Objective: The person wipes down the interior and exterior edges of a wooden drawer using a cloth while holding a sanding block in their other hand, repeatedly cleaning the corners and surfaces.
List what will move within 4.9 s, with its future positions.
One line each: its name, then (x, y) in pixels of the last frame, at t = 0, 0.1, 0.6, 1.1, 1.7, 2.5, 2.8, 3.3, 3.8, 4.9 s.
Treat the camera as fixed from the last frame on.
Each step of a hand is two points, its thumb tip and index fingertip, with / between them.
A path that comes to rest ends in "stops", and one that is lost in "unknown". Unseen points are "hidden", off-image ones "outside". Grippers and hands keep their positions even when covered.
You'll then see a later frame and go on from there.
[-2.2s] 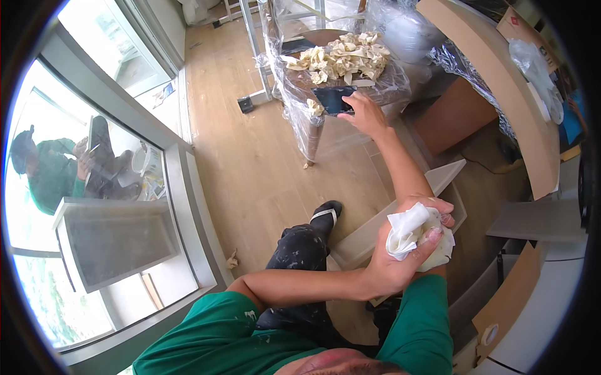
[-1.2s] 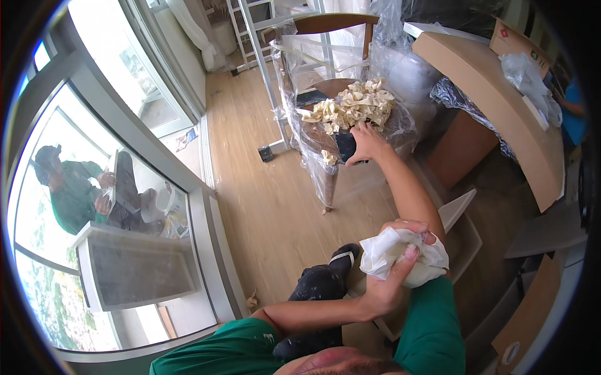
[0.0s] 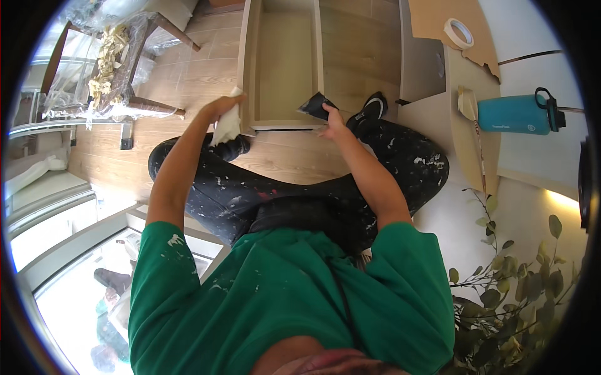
white cloth: (227, 122) (231, 121) (260, 112) (257, 64) (263, 52) stops
dark blue scraper: (317, 107) (320, 102) (344, 73) (357, 95) (365, 94) (360, 90) (360, 90) (361, 88) (356, 88) (350, 89)
beige wooden drawer: (284, 61) (287, 56) (283, 46) (285, 46) (293, 44) (293, 52) stops
left hand: (246, 96)/(239, 108) (251, 97)/(242, 107) (272, 84)/(262, 97) (270, 55)/(246, 58) (269, 53)/(250, 40) stops
right hand: (321, 101)/(323, 107) (325, 98)/(325, 101) (353, 73)/(351, 74) (367, 97)/(370, 89) (358, 84)/(374, 82) (353, 83)/(366, 79) (353, 83)/(366, 79) (353, 82)/(367, 78) (349, 82)/(362, 78) (344, 84)/(357, 80)

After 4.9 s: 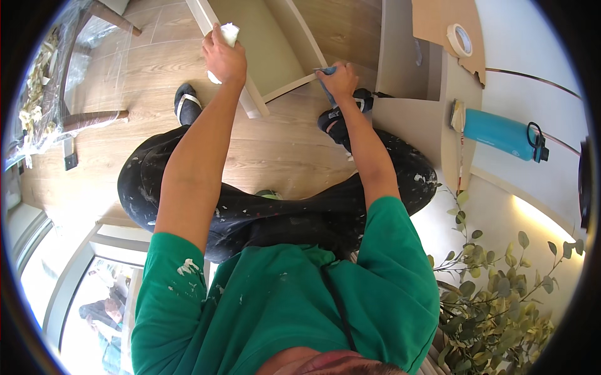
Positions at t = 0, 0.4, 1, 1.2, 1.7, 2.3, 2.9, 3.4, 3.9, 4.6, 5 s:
dark blue scraper: (326, 79) (329, 78) (324, 79) (324, 80) (318, 81) (318, 82) (308, 87) (302, 90) (301, 90) (283, 95) (278, 94)
right hand: (319, 73)/(333, 68) (322, 71)/(335, 67) (317, 72)/(332, 68) (318, 72)/(333, 68) (311, 75)/(327, 69) (311, 74)/(326, 70) (300, 81)/(315, 76) (296, 84)/(311, 77) (293, 83)/(310, 77) (277, 92)/(293, 84) (273, 95)/(288, 87)

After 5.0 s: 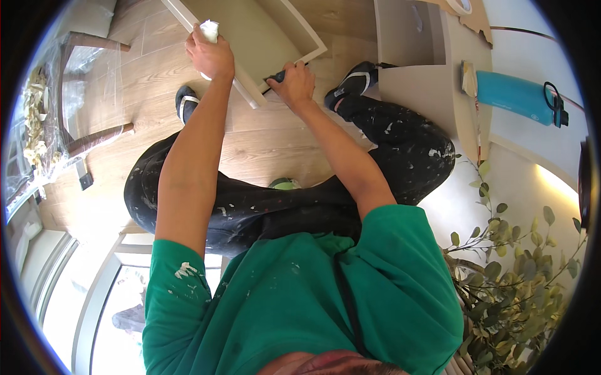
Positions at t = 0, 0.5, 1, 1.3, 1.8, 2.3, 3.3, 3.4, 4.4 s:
white cloth: (209, 32) (208, 32) (207, 32) (209, 32) (209, 31) (208, 31) (212, 31) (211, 30) (144, 57)
dark blue scraper: (275, 81) (271, 84) (270, 88) (300, 82) (281, 81) (275, 81) (314, 74) (320, 69) outside
beige wooden drawer: (250, 34) (251, 34) (248, 35) (248, 33) (248, 33) (248, 34) (252, 32) (252, 29) (264, 13)
left hand: (218, 35)/(198, 25) (218, 35)/(197, 25) (216, 35)/(196, 26) (218, 34)/(197, 25) (218, 35)/(197, 25) (219, 35)/(197, 25) (221, 32)/(200, 23) (221, 32)/(201, 23) (112, 14)/(124, 6)
right hand: (270, 83)/(285, 72) (266, 85)/(283, 75) (264, 88)/(280, 77) (291, 70)/(309, 65) (275, 78)/(293, 69) (271, 81)/(287, 70) (310, 59)/(319, 58) (321, 55)/(327, 54) (312, 73)/(315, 53)

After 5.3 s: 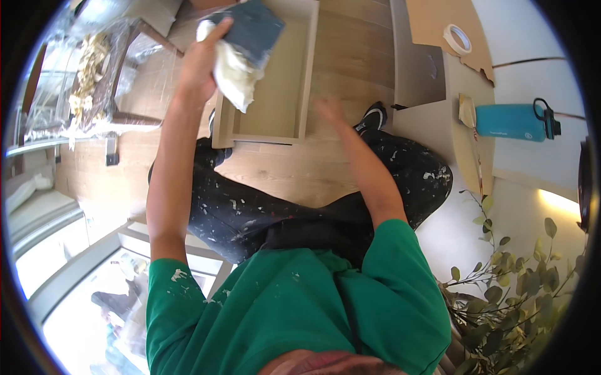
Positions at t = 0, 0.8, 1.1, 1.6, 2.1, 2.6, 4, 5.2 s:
white cloth: (233, 73) (221, 56) (218, 81) (219, 73) (188, 101) (189, 102) (188, 108) (189, 107)
dark blue scraper: (250, 30) (337, 98) (318, 96) (313, 77) (309, 73) (308, 71) (301, 71) (297, 90)
beige wooden drawer: (270, 75) (264, 79) (260, 82) (259, 79) (252, 79) (253, 81) stops
left hand: (230, 25)/(238, 27) (238, 62)/(212, 54) (224, 83)/(211, 82) (221, 73)/(212, 69) (210, 66)/(203, 59) stops
right hand: (310, 97)/(315, 102) (334, 85)/(331, 80) (310, 94)/(319, 82) (304, 74)/(313, 64) (297, 71)/(307, 59) (298, 71)/(305, 60) (294, 76)/(301, 63) (291, 95)/(297, 82)

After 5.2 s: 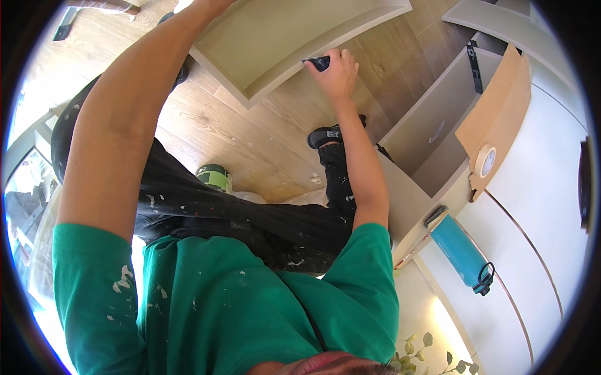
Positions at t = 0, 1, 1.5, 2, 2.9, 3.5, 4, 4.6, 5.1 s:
dark blue scraper: (317, 64) (335, 52) (331, 51) (320, 56) (314, 59) (317, 62) (302, 71) stops
right hand: (308, 64)/(325, 56) (323, 49)/(342, 45) (320, 50)/(339, 44) (312, 56)/(331, 48) (308, 58)/(326, 51) (302, 63)/(321, 57) (297, 70)/(315, 62) (295, 68)/(314, 60) (291, 71)/(308, 62)

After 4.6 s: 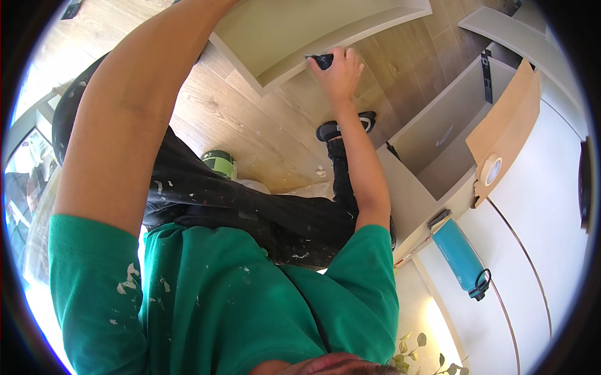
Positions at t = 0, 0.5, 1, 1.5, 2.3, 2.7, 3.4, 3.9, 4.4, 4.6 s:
dark blue scraper: (320, 61) (321, 61) (310, 66) (317, 62) (314, 66) (302, 72) (295, 76) (288, 80) (283, 83) (288, 80)
right hand: (314, 59)/(334, 53) (310, 62)/(328, 55) (305, 66)/(324, 58) (308, 62)/(327, 56) (301, 68)/(319, 61) (295, 71)/(314, 64) (285, 78)/(303, 69) (282, 79)/(299, 71) (278, 82)/(295, 74) (278, 82)/(295, 73)

